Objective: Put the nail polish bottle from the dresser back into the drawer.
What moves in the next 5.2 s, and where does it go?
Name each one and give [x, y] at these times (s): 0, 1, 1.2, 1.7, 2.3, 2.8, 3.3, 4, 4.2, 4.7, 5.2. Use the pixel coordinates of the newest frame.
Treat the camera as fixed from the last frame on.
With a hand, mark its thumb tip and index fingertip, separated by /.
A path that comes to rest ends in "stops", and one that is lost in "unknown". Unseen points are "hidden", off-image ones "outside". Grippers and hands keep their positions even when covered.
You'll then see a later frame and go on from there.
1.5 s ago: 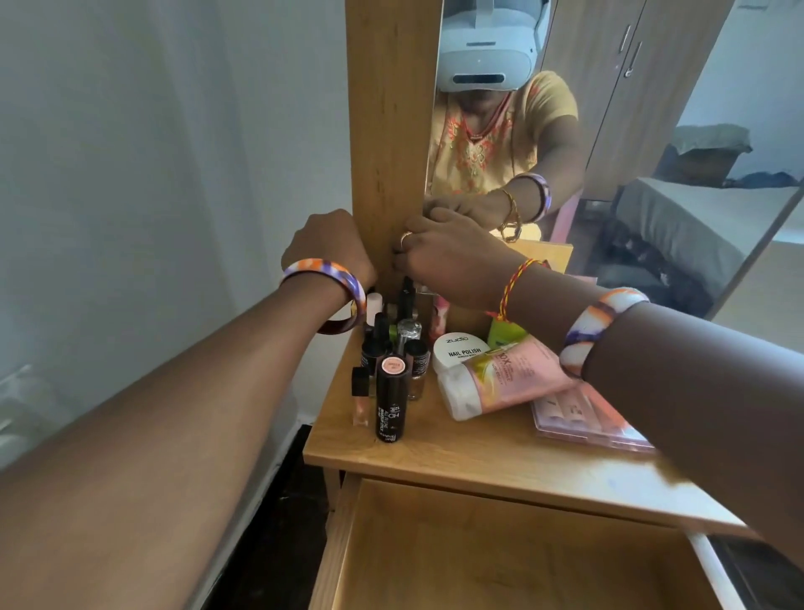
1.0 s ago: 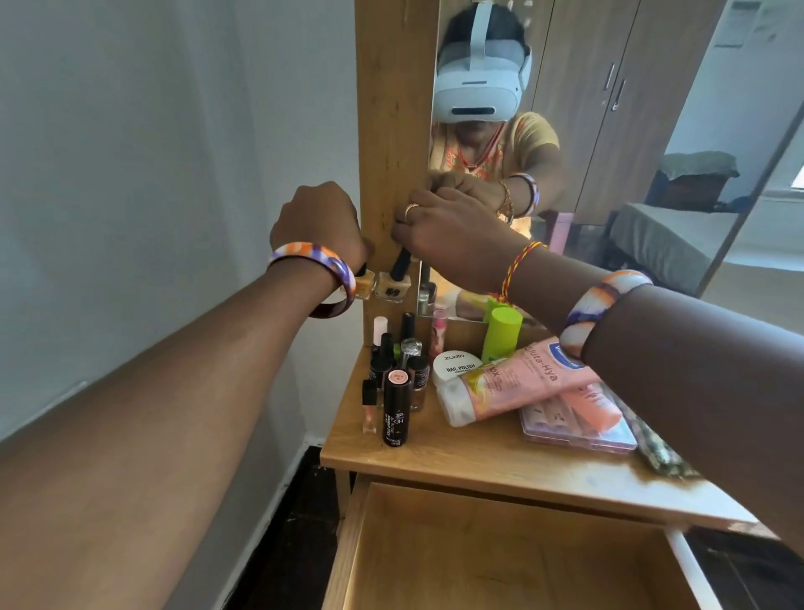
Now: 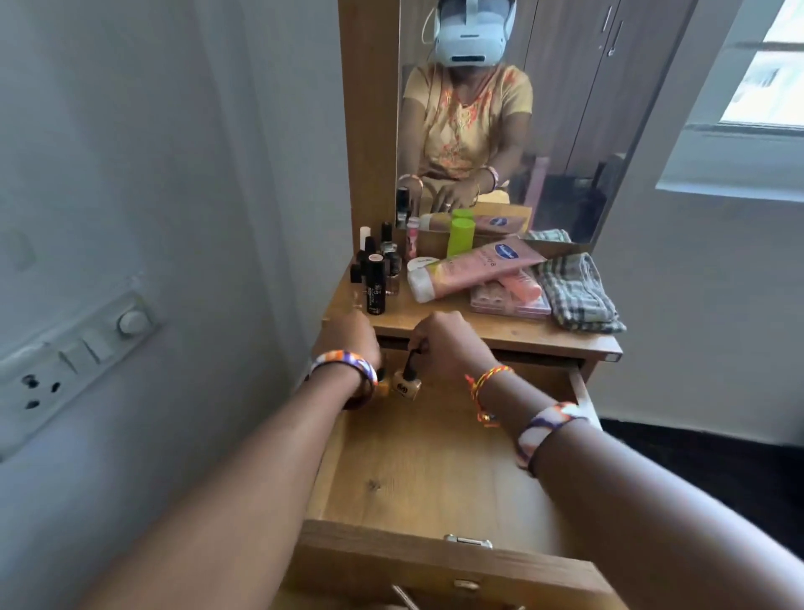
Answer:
orange nail polish bottle: [382, 384] [372, 363] stops
beige nail polish bottle: [406, 381] [396, 368] stops
dark nail polish with pale pink cap: [364, 243] [364, 243] [363, 235] [360, 215] [356, 185] [376, 272] [366, 379] stops
green nail polish bottle: [387, 238] [387, 238] [387, 238] [386, 222] [385, 200] [418, 273] [400, 394] [388, 388] stops
left hand: [368, 342]/[371, 346] [384, 314]/[370, 327] [364, 219]/[360, 214] [361, 217]/[354, 217] [338, 148]/[341, 141] [375, 235]/[383, 228] [371, 358]/[375, 350] [363, 355]/[368, 353] [368, 359]/[365, 345] [369, 366]/[366, 338] [373, 360]/[367, 338]
right hand: [417, 359]/[413, 349] [399, 342]/[396, 331] [400, 256]/[397, 258] [385, 217]/[382, 211] [402, 171]/[395, 170] [429, 223]/[427, 224] [400, 370]/[397, 357] [394, 366]/[393, 355] [411, 387]/[411, 362] [398, 393]/[405, 372] [399, 399]/[407, 377]

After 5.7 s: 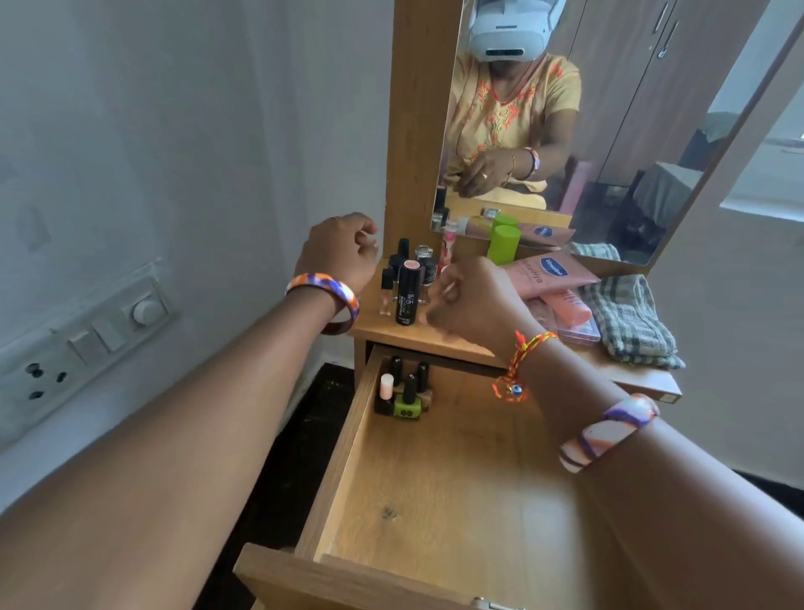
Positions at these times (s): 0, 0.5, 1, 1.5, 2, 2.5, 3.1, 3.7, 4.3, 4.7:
black gel polish with pink top: [407, 293] [419, 295] [443, 289] [446, 283] [437, 363] [400, 443] [396, 430] stops
black nail polish with white label: [403, 252] hidden hidden hidden [393, 345] [379, 440] [376, 435] [376, 427] stops
clear nail polish with black cap: [394, 269] [394, 269] [394, 269] [394, 269] [394, 269] [394, 269] [394, 269] [394, 269] [403, 251] [409, 237]
pinkish nail polish with black cap: [427, 279] [427, 279] [427, 279] [427, 279] [427, 279] [427, 279] [427, 279] [427, 279] [423, 279] [433, 257]
left hand: [370, 235]/[371, 223] [406, 236]/[404, 241] [414, 241]/[407, 243] [393, 185]/[395, 186] [414, 306]/[410, 297] [371, 406]/[392, 410] [369, 394]/[390, 378] [387, 373]/[386, 358] [395, 258]/[388, 259] [415, 223]/[405, 219]
right hand: [427, 315]/[429, 301] [425, 286]/[424, 259] [445, 277]/[453, 253] [449, 272]/[460, 248] [443, 355]/[447, 341] [410, 433]/[397, 411] [405, 424]/[391, 388] [419, 373]/[408, 344] [426, 275]/[421, 256] [437, 251]/[431, 230]

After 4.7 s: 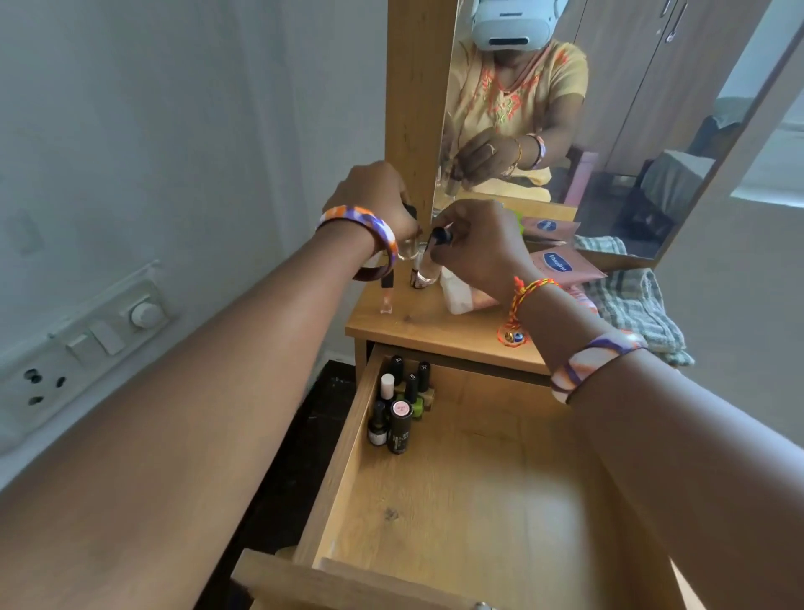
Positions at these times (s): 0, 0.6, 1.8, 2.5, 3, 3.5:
clear nail polish with black cap: [407, 234] [368, 457] [363, 465] stops
pinkish nail polish with black cap: [432, 254] [403, 459] [387, 471] stops
nail polish with silver cap: [422, 257] [422, 257] [422, 257] [420, 270] [449, 335] [410, 503]
slim peach bottle with black cap: [387, 294] [387, 294] hidden [388, 298] [383, 369] [377, 462]
left hand: [413, 220]/[403, 215] [364, 454]/[384, 440] [402, 288]/[388, 253] [394, 288]/[391, 272] [396, 298]/[395, 282] [384, 444]/[391, 422]
right hand: [436, 248]/[430, 227] [410, 454]/[406, 430] [445, 287]/[434, 261] [442, 262]/[417, 250] [460, 325]/[450, 310] [417, 494]/[403, 466]

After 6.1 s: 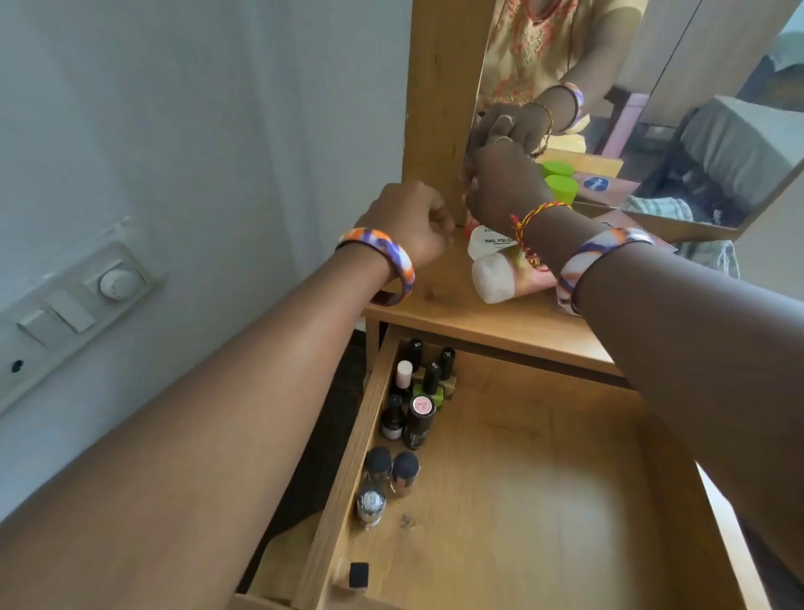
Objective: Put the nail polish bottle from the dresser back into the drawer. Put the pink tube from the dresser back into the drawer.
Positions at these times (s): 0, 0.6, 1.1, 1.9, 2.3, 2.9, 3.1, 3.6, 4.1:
small pink lip balm stick: [471, 221] [432, 395] [426, 592] [404, 589] [394, 588] stops
pink Vaseline tube: [521, 272] [521, 272] [521, 272] [521, 272] [521, 272] [585, 253] [587, 230] [591, 518] outside
left hand: [441, 229]/[452, 235] [435, 350]/[413, 335] [381, 366]/[385, 408] [396, 349]/[390, 387] [487, 330]/[459, 288] [546, 291]/[525, 229] [541, 276]/[525, 221] [499, 523]/[522, 450] [489, 586]/[511, 522]
right hand: [483, 179]/[474, 162] [444, 356]/[430, 342] [425, 567]/[414, 525] [368, 576]/[366, 542] [418, 536]/[420, 503] [519, 448]/[534, 433] [538, 446]/[548, 431] [647, 395]/[643, 417] [589, 572]/[563, 510]

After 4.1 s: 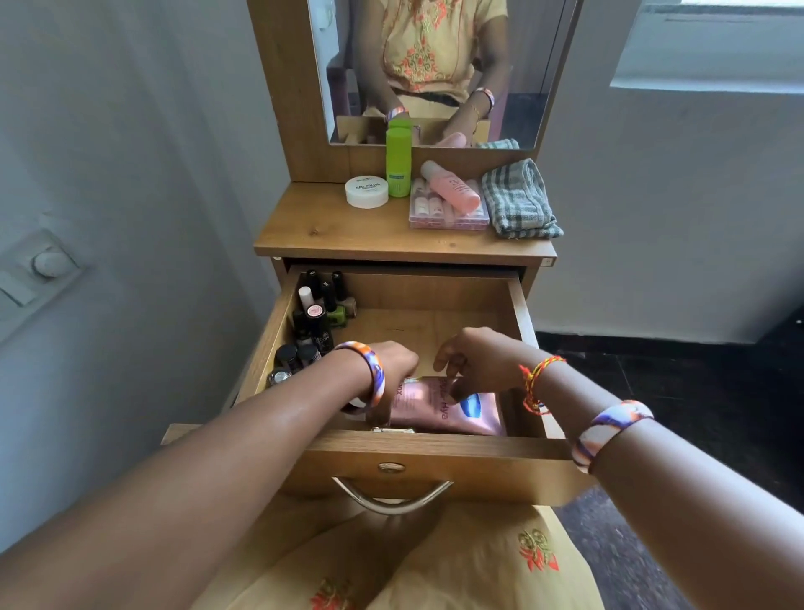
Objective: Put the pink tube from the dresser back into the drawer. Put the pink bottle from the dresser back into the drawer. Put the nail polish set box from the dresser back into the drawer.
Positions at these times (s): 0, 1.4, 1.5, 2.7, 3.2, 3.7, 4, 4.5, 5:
pink Vaseline tube: [430, 406] [388, 417] [395, 416] stops
pink spray bottle: [451, 187] [451, 187] [451, 187] hidden [496, 400] [501, 414] [500, 407] stops
clear nail polish set box: [447, 206] [447, 206] [447, 206] [447, 206] [447, 206] [447, 206] [447, 206] [442, 198] [438, 225]
left hand: [380, 422]/[398, 383] [364, 412]/[374, 382] [374, 388]/[385, 363] [447, 229]/[449, 227] [480, 376]/[490, 371] [473, 387]/[471, 386] [446, 283]/[456, 286] [417, 208]/[416, 210] [394, 241]/[404, 245]
right hand: [446, 395]/[433, 366] [402, 397]/[389, 378] [407, 374]/[397, 356] unknown

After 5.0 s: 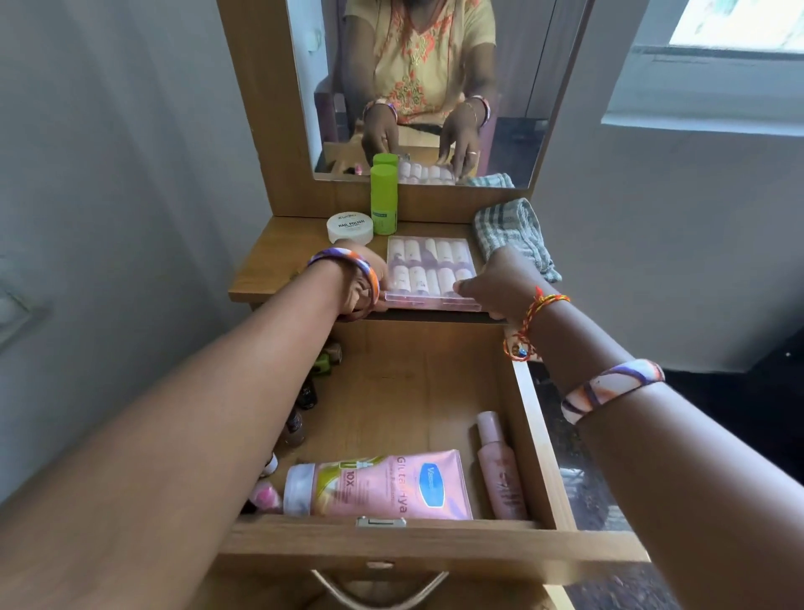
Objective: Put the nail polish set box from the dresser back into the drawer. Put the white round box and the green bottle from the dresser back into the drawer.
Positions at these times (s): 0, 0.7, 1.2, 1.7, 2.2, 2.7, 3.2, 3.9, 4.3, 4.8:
clear nail polish set box: [430, 270] [410, 376] [394, 396] [380, 390] [382, 385] [384, 386] [382, 399] stops
white round box: [349, 228] [349, 228] [349, 228] [349, 228] [349, 228] [349, 228] [349, 228] [356, 227] [362, 247] [426, 365]
lime green bottle: [383, 200] [383, 200] [383, 200] [383, 200] [383, 200] [383, 200] [383, 200] [384, 197] [405, 223] [470, 311]
left hand: [383, 288]/[393, 291] [343, 406]/[358, 410] [340, 421]/[331, 421] [331, 424]/[326, 419] [345, 417]/[337, 416] [362, 405]/[360, 403] [351, 249]/[341, 231] [371, 232]/[336, 216] [382, 248]/[342, 239] [441, 390]/[421, 352]
right hand: [456, 284]/[485, 284] [458, 401]/[462, 409] [432, 406]/[438, 419] [414, 404]/[419, 413] [409, 400]/[414, 398] [413, 392]/[421, 387] [388, 246]/[396, 221] [375, 211]/[395, 191] [389, 225]/[410, 217] [458, 330]/[465, 304]

